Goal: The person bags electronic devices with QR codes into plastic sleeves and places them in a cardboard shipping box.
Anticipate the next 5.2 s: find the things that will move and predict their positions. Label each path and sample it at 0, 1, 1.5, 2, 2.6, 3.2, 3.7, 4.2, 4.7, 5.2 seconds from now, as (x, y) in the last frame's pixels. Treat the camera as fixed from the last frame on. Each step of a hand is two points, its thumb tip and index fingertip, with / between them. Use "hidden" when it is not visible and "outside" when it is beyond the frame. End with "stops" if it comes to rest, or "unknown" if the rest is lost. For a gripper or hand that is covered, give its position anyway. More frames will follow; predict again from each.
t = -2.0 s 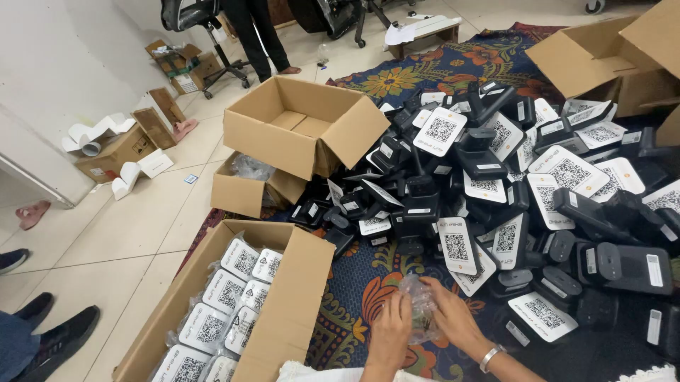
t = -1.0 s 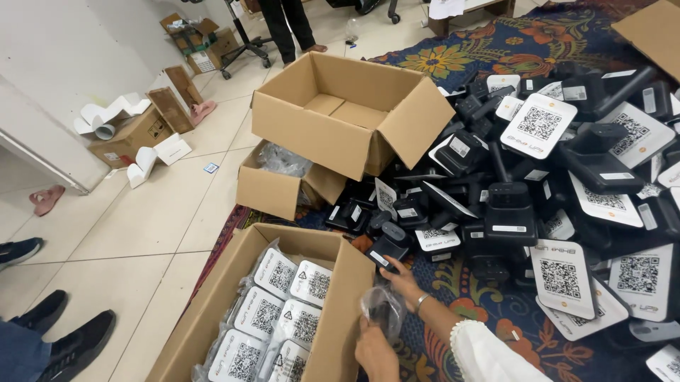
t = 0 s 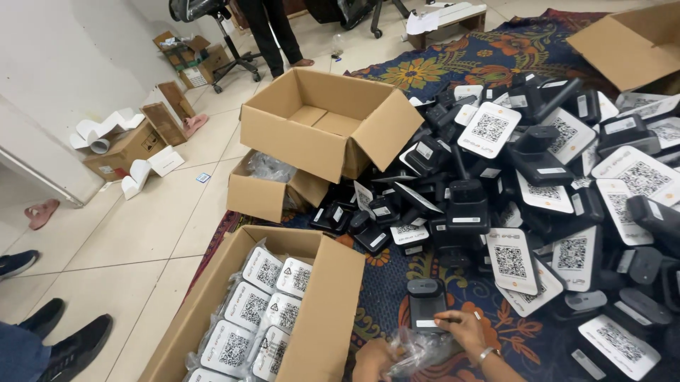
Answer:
black QR code device: (427, 306) (498, 321) (508, 335) (529, 337) (490, 336) (446, 331) (452, 354) (443, 347) (442, 346) (442, 338)
clear plastic sleeve: (421, 350) (415, 310) (425, 319) (470, 322) (450, 317) (446, 331) (446, 334) (442, 326) (441, 323) (440, 314)
left hand: (393, 367)/(393, 364) (400, 337)/(397, 313) (412, 341)/(414, 331) (454, 329)/(467, 293) (481, 373)/(500, 320) (503, 369)/(503, 324) (433, 341)/(419, 299) (405, 288)/(406, 285) (401, 300)/(383, 277) (413, 291)/(411, 283)
right hand: (437, 323)/(436, 318) (500, 349)/(518, 314) (521, 347)/(520, 342) (560, 364)/(530, 358) (513, 340)/(505, 355) (465, 341)/(459, 319) (443, 313)/(439, 312) (486, 314)/(482, 315) (487, 280)/(488, 264) (458, 311)/(457, 293)

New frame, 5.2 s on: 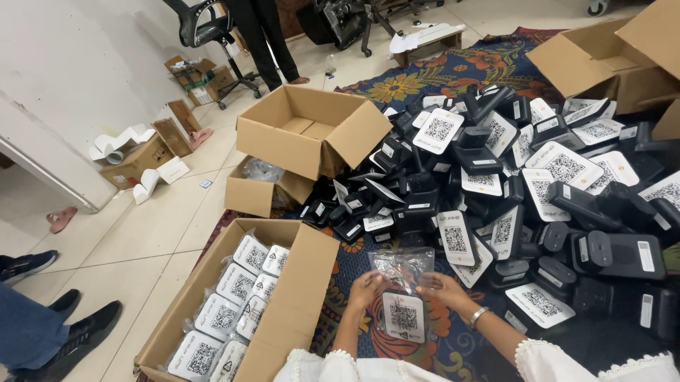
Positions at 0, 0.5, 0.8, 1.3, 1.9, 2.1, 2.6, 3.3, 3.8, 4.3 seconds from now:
black QR code device: (404, 316) (405, 319) (412, 328) (421, 334) (427, 319) (414, 311) (306, 277) (255, 295) (262, 301) (265, 296)
clear plastic sleeve: (403, 295) (405, 301) (412, 313) (421, 326) (427, 319) (414, 309) (302, 276) (254, 295) (261, 300) (264, 295)
left hand: (381, 277)/(380, 270) (386, 276)/(392, 276) (396, 282)/(403, 284) (398, 288)/(389, 282) (416, 300)/(401, 293) (391, 305)/(386, 304) (304, 299)/(277, 274) (256, 309)/(252, 311) (244, 302)/(244, 294) (245, 300)/(248, 303)
right hand: (416, 290)/(419, 276) (426, 279)/(415, 276) (422, 284)/(414, 283) (414, 299)/(411, 296) (444, 302)/(441, 303) (434, 303)/(434, 307) (316, 291)/(301, 249) (271, 293)/(246, 280) (274, 290)/(254, 292) (273, 299)/(266, 277)

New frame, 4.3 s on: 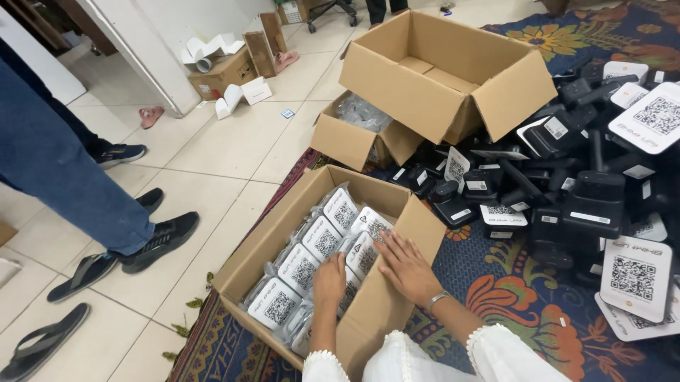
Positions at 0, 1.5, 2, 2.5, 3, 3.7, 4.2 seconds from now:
clear plastic sleeve: hidden outside (419, 371) (629, 336) (583, 344) (509, 268) (495, 290)
left hand: (341, 254)/(340, 257) outside (349, 337)/(350, 339) (549, 292)/(529, 286) (550, 339)/(526, 321) (484, 305)/(462, 292) (543, 357)/(531, 334)
right hand: (380, 266)/(376, 239) outside outside/(450, 362) outside (664, 329)/(646, 326) (662, 228)/(658, 223) (637, 296)/(663, 288)

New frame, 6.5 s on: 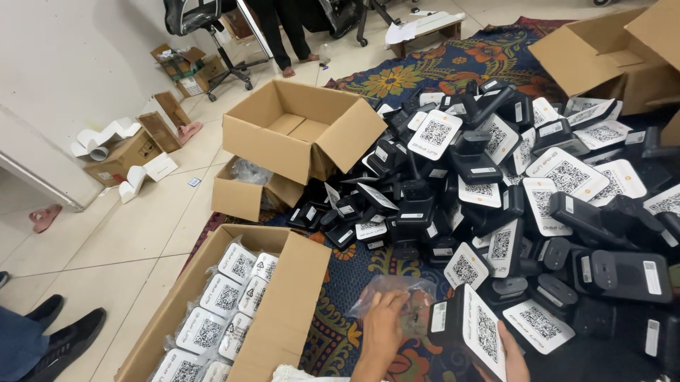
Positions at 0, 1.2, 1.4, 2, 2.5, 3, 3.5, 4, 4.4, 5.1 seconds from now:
black QR code device: hidden (431, 323) (426, 323) (402, 339) (404, 350) (407, 345) (409, 346) (409, 349) (407, 350) (410, 332)
clear plastic sleeve: (395, 302) (400, 314) (422, 323) (410, 323) (410, 334) (410, 322) (409, 325) (409, 336) (407, 340) (410, 331)
left hand: (391, 317)/(405, 296) (443, 359)/(454, 316) (470, 358)/(476, 322) (436, 316)/(430, 291) (392, 302)/(413, 285) (362, 263)/(363, 251) (399, 301)/(399, 294) (406, 305)/(409, 306) (388, 296)/(380, 278) (398, 322)/(386, 310)

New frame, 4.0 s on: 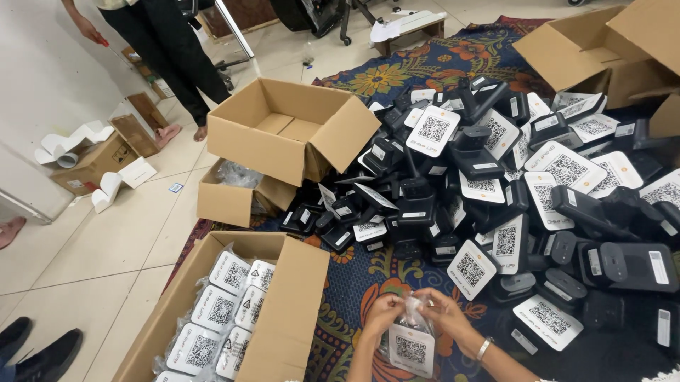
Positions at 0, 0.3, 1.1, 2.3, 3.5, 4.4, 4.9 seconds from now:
black QR code device: (411, 349) (409, 350) (409, 332) (259, 262) (271, 273) stops
clear plastic sleeve: (411, 336) (409, 340) (409, 331) (259, 261) (271, 271) stops
left hand: (405, 305)/(407, 305) (388, 297)/(379, 279) (398, 322)/(386, 311) (265, 275)/(256, 281) (253, 337)/(252, 329) outside outside
right hand: (418, 308)/(413, 298) (414, 313)/(414, 303) (444, 328)/(437, 330) (272, 253)/(247, 244) (264, 309)/(260, 292) outside outside

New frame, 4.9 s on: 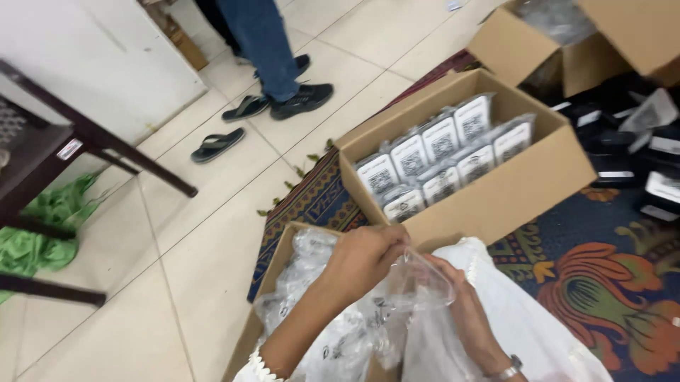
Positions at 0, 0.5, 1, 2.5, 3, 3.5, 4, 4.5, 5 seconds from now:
clear plastic sleeve: (414, 286) (625, 315) outside (629, 317) (633, 312) (628, 308) outside outside outside
left hand: (405, 249)/(404, 245) outside outside (615, 358)/(632, 366) (639, 363)/(674, 359) (637, 348)/(673, 335) outside outside outside
right hand: (458, 273)/(428, 260) outside outside outside outside outside outside outside outside/(670, 372)

